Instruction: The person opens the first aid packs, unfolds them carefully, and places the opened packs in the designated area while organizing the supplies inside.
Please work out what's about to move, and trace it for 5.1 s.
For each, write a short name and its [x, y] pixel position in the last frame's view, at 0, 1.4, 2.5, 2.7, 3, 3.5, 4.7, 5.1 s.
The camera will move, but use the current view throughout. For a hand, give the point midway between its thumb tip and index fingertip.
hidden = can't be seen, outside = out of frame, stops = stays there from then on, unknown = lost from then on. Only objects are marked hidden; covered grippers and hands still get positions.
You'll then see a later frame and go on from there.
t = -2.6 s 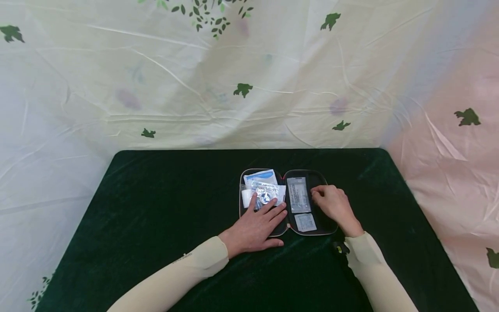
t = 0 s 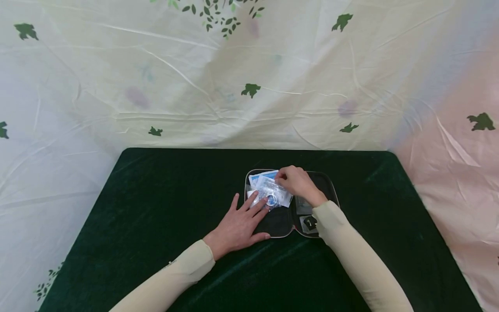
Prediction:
white and silver flat sachet: [274, 191] [298, 184] [326, 193] [328, 193] [330, 194] [328, 195] stops
right hand: [277, 181] [309, 177] [339, 189] [340, 189] [341, 190] [339, 190] [334, 186] [333, 186]

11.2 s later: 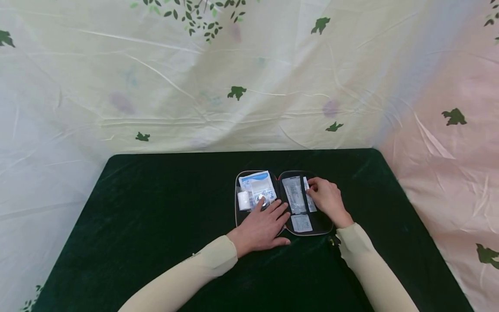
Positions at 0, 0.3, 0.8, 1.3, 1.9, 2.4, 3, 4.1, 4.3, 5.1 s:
tape roll in clear wrapper: [261, 199] [261, 199] [261, 199] [261, 199] [261, 199] [261, 199] [261, 199] [265, 197] [274, 193] [290, 191]
right hand: [309, 185] [309, 184] [308, 184] [306, 184] [307, 184] [305, 183] [280, 191] [266, 197] [274, 194] [286, 190]

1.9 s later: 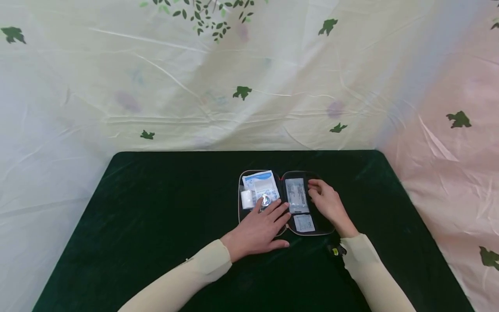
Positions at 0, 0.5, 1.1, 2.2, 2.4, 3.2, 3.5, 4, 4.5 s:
tape roll in clear wrapper: [265, 200] [265, 200] [265, 200] [269, 197] [278, 192] [293, 191] stops
left hand: [290, 229] [265, 215] [245, 202] [248, 201] unknown
right hand: [310, 185] [309, 184] [284, 191] [269, 197] [278, 193] [289, 190] [271, 195] [262, 209] [261, 204]

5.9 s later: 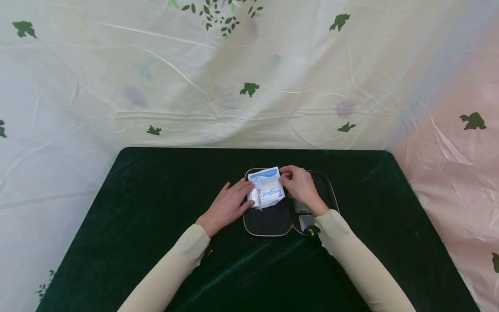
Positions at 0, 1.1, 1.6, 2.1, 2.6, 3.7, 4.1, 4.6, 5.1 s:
blue and white surgical pad packet: [267, 186] [300, 188] stops
right hand: [282, 174] [317, 179] [307, 183] [280, 198] [267, 210] stops

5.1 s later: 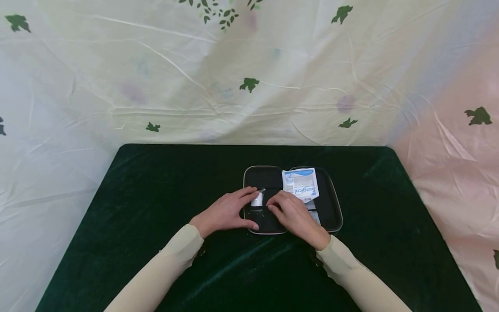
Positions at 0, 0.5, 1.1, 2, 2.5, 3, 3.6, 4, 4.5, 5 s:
blue and white surgical pad packet: [300, 185] [300, 185] [300, 185] [300, 185] [300, 185] [298, 184] [300, 191] [299, 191] [282, 182] [266, 181]
white wrapped gauze roll: [257, 199] [258, 202] [258, 210] [259, 217] stops
left hand: [259, 208] [258, 213] [259, 215] [260, 217] [259, 213] [266, 202] [266, 206] [264, 205] [256, 195] unknown
right hand: [269, 207] [269, 207] [268, 206] [267, 207] [269, 198] [299, 183] [314, 183] [316, 184] [300, 174] [285, 172]

